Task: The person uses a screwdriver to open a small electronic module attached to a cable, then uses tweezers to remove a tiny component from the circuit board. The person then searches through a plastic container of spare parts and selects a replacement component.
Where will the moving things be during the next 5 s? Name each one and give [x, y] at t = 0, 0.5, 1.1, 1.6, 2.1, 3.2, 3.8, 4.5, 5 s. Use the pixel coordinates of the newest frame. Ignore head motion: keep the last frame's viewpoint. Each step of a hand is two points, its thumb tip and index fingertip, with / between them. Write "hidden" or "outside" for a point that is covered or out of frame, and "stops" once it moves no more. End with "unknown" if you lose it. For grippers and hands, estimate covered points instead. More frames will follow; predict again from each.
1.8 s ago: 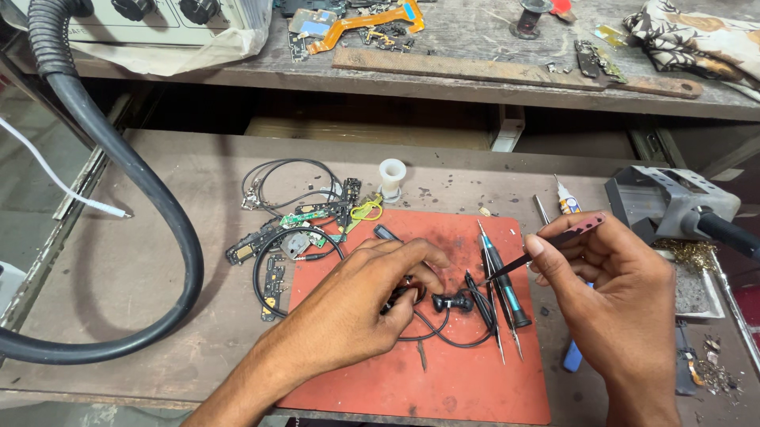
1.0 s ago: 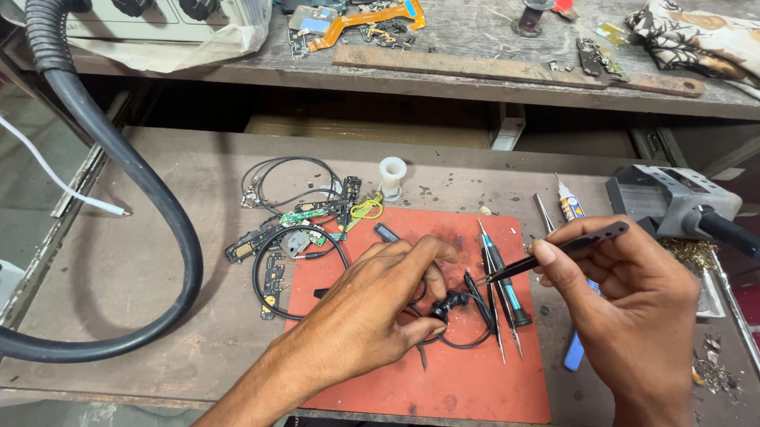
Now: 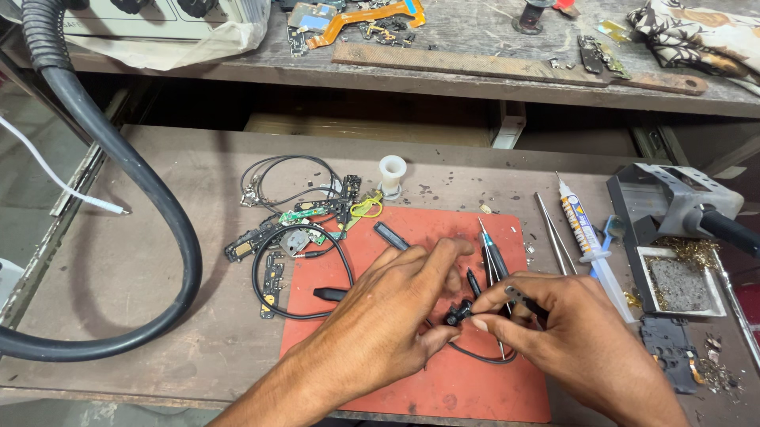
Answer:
black tweezers: [530, 306] [540, 303] [534, 306] [536, 307] [534, 308] [543, 308] [548, 308] [552, 300] [552, 298]
black earbuds on cable: [458, 313] [460, 313] [459, 311] [463, 316] [464, 316] [469, 317] [471, 316] [472, 299] [468, 297]
left hand: [457, 334]/[475, 250] [449, 339]/[469, 262] [460, 333]/[467, 263] [449, 317]/[463, 259] [443, 312]/[465, 264] [441, 270]/[450, 241] [444, 269]/[452, 228] [444, 284]/[457, 254] [462, 319]/[467, 291]
right hand: [480, 327]/[481, 317] [484, 317]/[486, 303] [481, 317]/[475, 298] [477, 320]/[476, 305] [478, 319]/[473, 303] [488, 316]/[490, 304] [490, 313]/[486, 298] [495, 305]/[484, 289] [495, 301]/[490, 291]

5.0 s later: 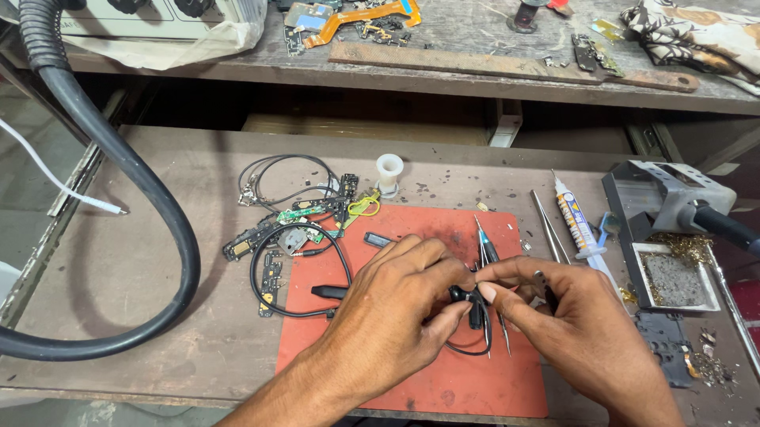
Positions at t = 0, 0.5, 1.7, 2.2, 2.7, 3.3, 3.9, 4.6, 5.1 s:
black tweezers: [549, 294] [552, 294] [553, 296] [553, 298] [551, 296] [554, 299] [555, 299] [547, 304] [538, 307]
left hand: [458, 315]/[463, 288] [460, 307]/[465, 293] [401, 273]/[409, 262] [338, 217]/[346, 204] [382, 240]/[377, 225] [458, 309]/[466, 272] [457, 287]/[458, 277] [441, 306]/[459, 278] [439, 310]/[446, 287]
right hand: [492, 298]/[486, 288] [491, 293]/[486, 282] [490, 299]/[483, 288] [491, 298]/[484, 286] [489, 298]/[488, 287] [492, 297]/[479, 284] [487, 306]/[481, 288] [485, 315]/[480, 298] [489, 316]/[478, 301]

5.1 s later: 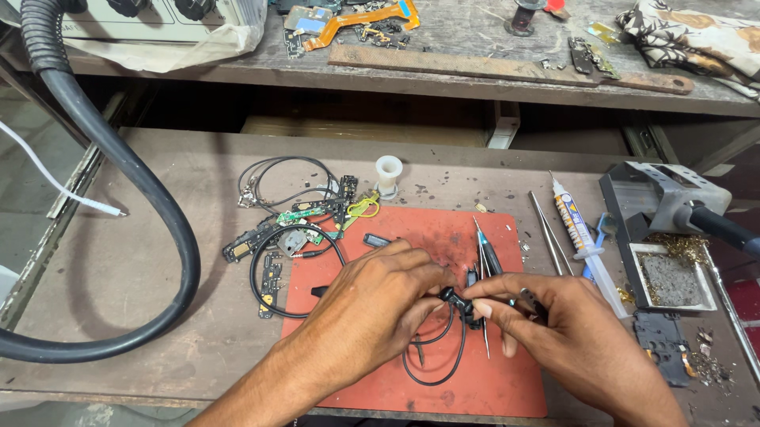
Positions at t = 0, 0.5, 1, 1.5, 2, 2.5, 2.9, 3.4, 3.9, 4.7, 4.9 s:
black tweezers: [536, 306] [595, 287] [591, 281] [588, 278] [569, 279] [570, 260] [589, 238] [621, 87] outside outside outside
black earbuds on cable: [460, 304] [450, 310] [454, 319] stops
left hand: [438, 309]/[445, 286] [422, 317]/[445, 291] [429, 288]/[443, 272] [452, 265]/[429, 270] [454, 264]/[427, 257] [424, 255]/[436, 234] [464, 257]/[436, 255] [464, 124]/[456, 110] [460, 46]/[451, 45] outside outside
right hand: [487, 314]/[477, 300] [575, 231]/[516, 238] [669, 210]/[544, 248] [645, 218]/[542, 260] [517, 276]/[519, 274] [521, 266]/[526, 243] [533, 248]/[545, 212] [583, 84]/[567, 79] outside/[520, 1] outside outside

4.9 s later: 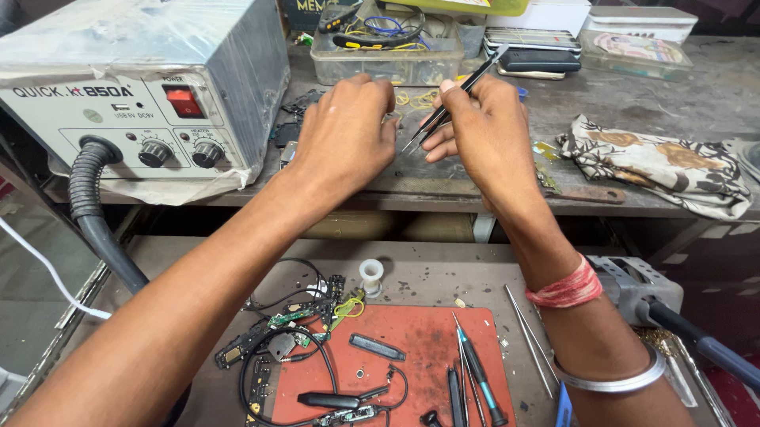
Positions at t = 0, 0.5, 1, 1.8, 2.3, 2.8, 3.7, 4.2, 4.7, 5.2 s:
black tweezers: [457, 95] [455, 77] [444, 61] [432, 66] [436, 68] [452, 74] [537, 158] [635, 370] outside [508, 375]
clear plastic container of spare parts: [386, 50] [391, 42] [386, 44] [389, 36] [386, 37] [383, 33] [442, 87] [440, 278] [343, 390] [340, 375]
left hand: [392, 125]/[382, 110] [391, 90]/[379, 58] [372, 83]/[375, 37] [373, 43]/[376, 41] [364, 39]/[371, 33] [374, 59]/[376, 28] [396, 120]/[399, 87] [382, 330]/[377, 299] outside outside
right hand: [448, 82]/[439, 105] [446, 67]/[430, 91] [447, 44]/[429, 66] [432, 51]/[418, 71] [437, 54]/[424, 75] [457, 60]/[434, 74] [578, 120]/[533, 151] [655, 320]/[617, 350] [568, 373]/[507, 354] [481, 388]/[483, 347]

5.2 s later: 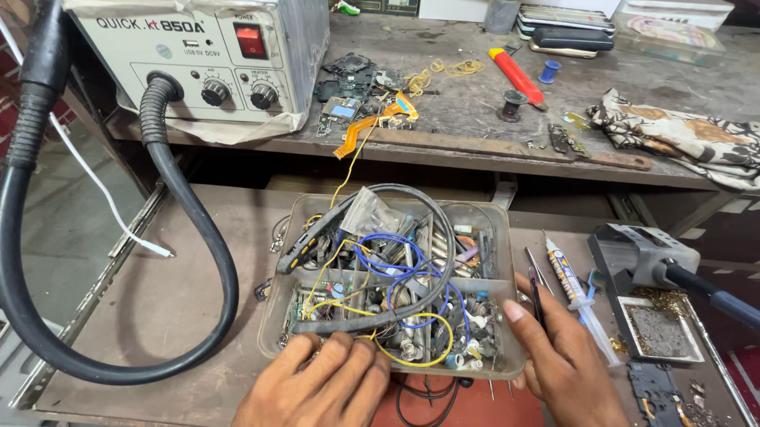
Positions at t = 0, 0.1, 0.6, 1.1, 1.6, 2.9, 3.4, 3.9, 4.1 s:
black tweezers: [537, 302] [532, 305] [518, 295] [522, 293] [522, 291] [496, 279] stops
clear plastic container of spare parts: [389, 282] [389, 281] [385, 280] [387, 287] [390, 285] [369, 292] stops
orange flex ribbon cable: [373, 120] [373, 120] [373, 120] [373, 120] [373, 120] [364, 133] [365, 115] [366, 52] [381, 71]
thin yellow wire with small component: [351, 166] [351, 166] [351, 166] [351, 166] [351, 166] hidden [315, 180] [312, 166] [307, 181]
left hand: [367, 372]/[372, 348] [366, 369]/[372, 346] [356, 380]/[366, 346] [369, 389]/[372, 349] [323, 388]/[287, 307] [347, 172]/[361, 161] [349, 140]/[346, 139] [341, 81]/[346, 77] [348, 93]/[346, 65]
right hand: [513, 309]/[512, 283] [510, 313]/[514, 285] [508, 307]/[493, 285] [511, 306]/[497, 311] [512, 307]/[496, 313] [485, 297]/[479, 270] [487, 295]/[481, 268] stops

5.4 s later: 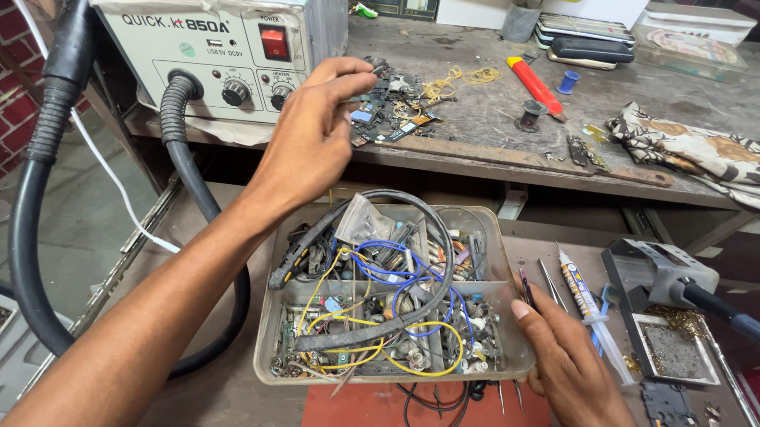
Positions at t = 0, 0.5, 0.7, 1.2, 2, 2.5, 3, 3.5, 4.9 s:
black tweezers: [526, 291] [525, 288] [523, 287] [503, 285] [489, 278] [467, 275] [450, 271] [446, 270] [426, 270]
clear plastic container of spare parts: [392, 293] [388, 296] [391, 300] [373, 316] [362, 311] [339, 315] [328, 314] [321, 311] [312, 324]
thin yellow wire with small component: [331, 196] [328, 161] [295, 204] [275, 231] [246, 269] [214, 279] hidden hidden hidden
left hand: [344, 111]/[376, 76] [310, 171]/[315, 162] [281, 209]/[288, 199] [282, 260]/[280, 253] [261, 284]/[260, 255] [234, 298]/[226, 257] [225, 303]/[224, 270] [237, 312]/[235, 288] [218, 343]/[245, 295]
right hand: [518, 306]/[504, 283] [517, 305]/[507, 290] [513, 307]/[499, 283] [499, 302]/[489, 269] [484, 297]/[481, 265] [460, 292]/[456, 258] [443, 290]/[439, 258] [437, 288]/[432, 256] [424, 286]/[426, 268]

